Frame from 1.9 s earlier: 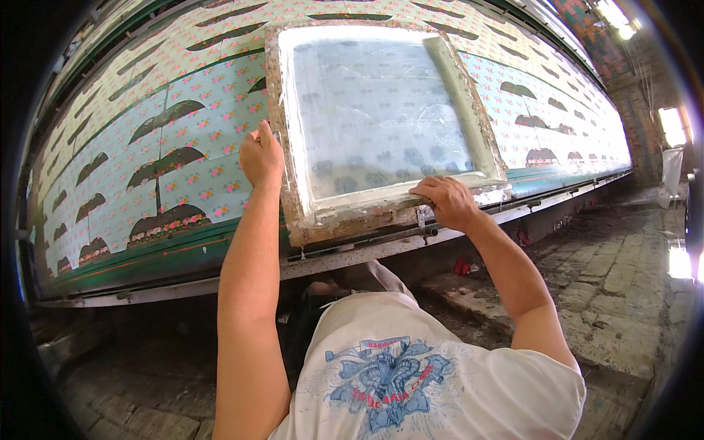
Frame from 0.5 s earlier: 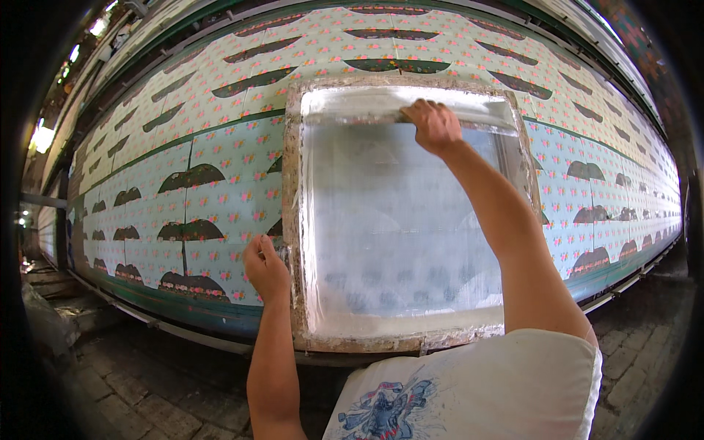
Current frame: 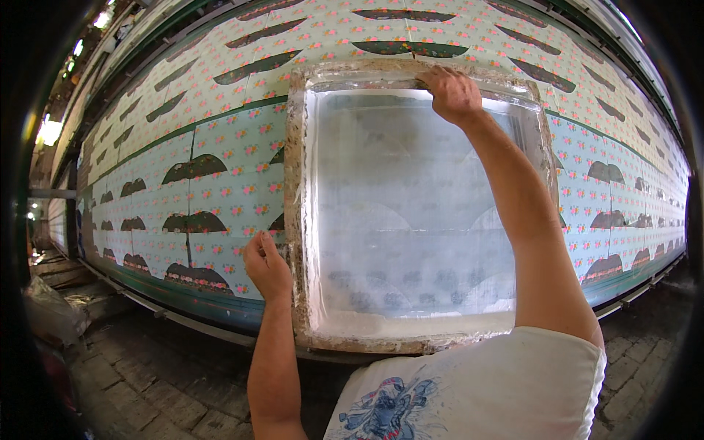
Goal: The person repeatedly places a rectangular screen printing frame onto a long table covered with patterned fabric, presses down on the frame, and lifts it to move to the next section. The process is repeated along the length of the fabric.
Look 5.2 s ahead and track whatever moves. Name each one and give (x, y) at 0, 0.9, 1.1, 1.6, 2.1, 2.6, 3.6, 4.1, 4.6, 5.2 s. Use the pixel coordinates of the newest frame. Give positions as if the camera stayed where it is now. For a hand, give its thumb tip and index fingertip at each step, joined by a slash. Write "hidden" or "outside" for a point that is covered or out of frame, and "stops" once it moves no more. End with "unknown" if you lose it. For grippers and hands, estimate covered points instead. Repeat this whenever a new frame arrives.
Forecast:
rectangular screen printing frame: (416, 203) (420, 213) (424, 210) (428, 198) (449, 214) (440, 208) (497, 215) (596, 203) (529, 161) (527, 161)
long wooden squeegee: (418, 82) (437, 232) (434, 280) (432, 319) (435, 307) (434, 316) (477, 309) (571, 301) (513, 287) (513, 290)
left hand: (265, 234)/(262, 233) (265, 220)/(261, 215) (266, 219)/(265, 213) (268, 217)/(268, 211) (252, 232)/(252, 238) (254, 228)/(259, 240) (248, 220)/(240, 215) (416, 271)/(367, 235) (516, 367)/(450, 297) (481, 364)/(432, 293)
right hand: (439, 88)/(421, 77) (450, 239)/(434, 225) (449, 285)/(431, 271) (418, 336)/(424, 314) (531, 283)/(543, 258) (560, 253)/(551, 235) (606, 257)/(586, 229) (635, 239)/(618, 220) (616, 220)/(614, 209) (609, 220)/(610, 209)

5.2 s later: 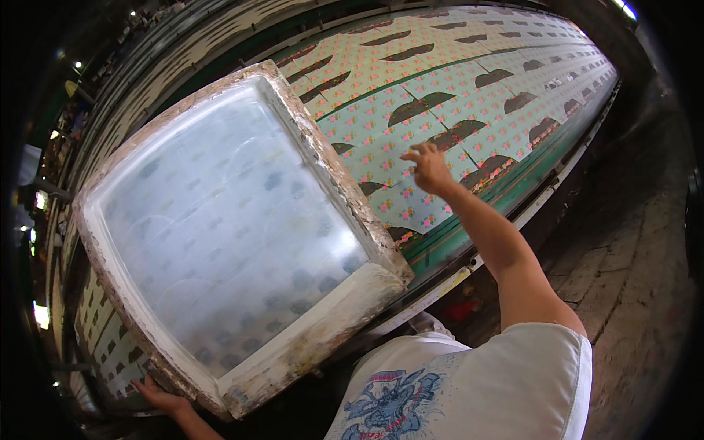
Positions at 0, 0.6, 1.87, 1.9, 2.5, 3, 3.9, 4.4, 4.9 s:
rectangular screen printing frame: (229, 231) (235, 230) (385, 168) (383, 170) (380, 187) (380, 193) (374, 193) (372, 189) (368, 191)
long wooden squeegee: (303, 332) (299, 331) (439, 248) (438, 249) (434, 251) (430, 254) (369, 177) (328, 124) (322, 122)
left hand: (131, 380)/(147, 361) (134, 352)/(153, 336) (261, 280)/(271, 271) (260, 281)/(269, 272) (272, 263)/(295, 279) (283, 256)/(288, 263) (276, 271)/(292, 282) (276, 279)/(290, 287) (277, 284)/(283, 289)
right hand: (413, 170)/(403, 157) (381, 192)/(366, 194) (485, 156)/(478, 142) (481, 164)/(477, 144) (457, 244)/(442, 239) (452, 245)/(433, 245) (380, 174)/(362, 172) (338, 123)/(322, 123) (334, 116)/(321, 117)

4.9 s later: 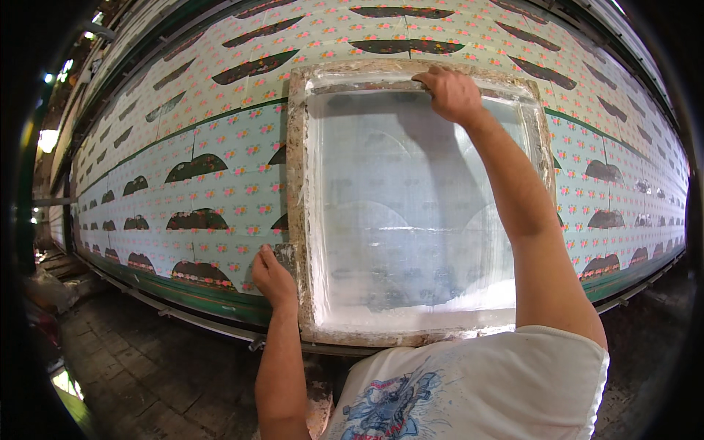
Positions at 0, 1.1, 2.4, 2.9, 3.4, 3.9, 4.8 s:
rectangular screen printing frame: (418, 198) (427, 218) (449, 211) (443, 209) (457, 204) (566, 211) (622, 217)
long wooden squeegee: (418, 85) (432, 273) (432, 308) (435, 312) (433, 300) (541, 296) (612, 277)
left hand: (262, 246)/(268, 246) (272, 224)/(282, 235) (267, 224)/(268, 239) (265, 225)/(271, 239) (254, 206)/(255, 210) (354, 197)/(360, 189) (565, 221)/(552, 218)
right hand: (435, 88)/(419, 78) (443, 274)/(430, 265) (552, 259)/(550, 236) (571, 249)/(555, 230) (582, 257)/(565, 228) (636, 228)/(623, 215) (650, 231)/(642, 223)

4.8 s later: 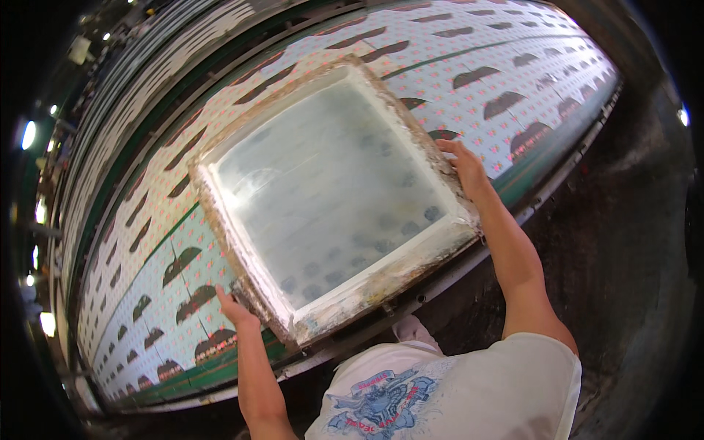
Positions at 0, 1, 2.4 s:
rectangular screen printing frame: (330, 198) (347, 197) (343, 202)
long wooden squeegee: (380, 277) (396, 264) (337, 184)
left hand: (215, 286)/(234, 278) (248, 274)/(267, 279) (257, 269)/(272, 277)
right hand: (458, 140)/(436, 143) (429, 271)/(417, 267) (349, 183)/(330, 183)

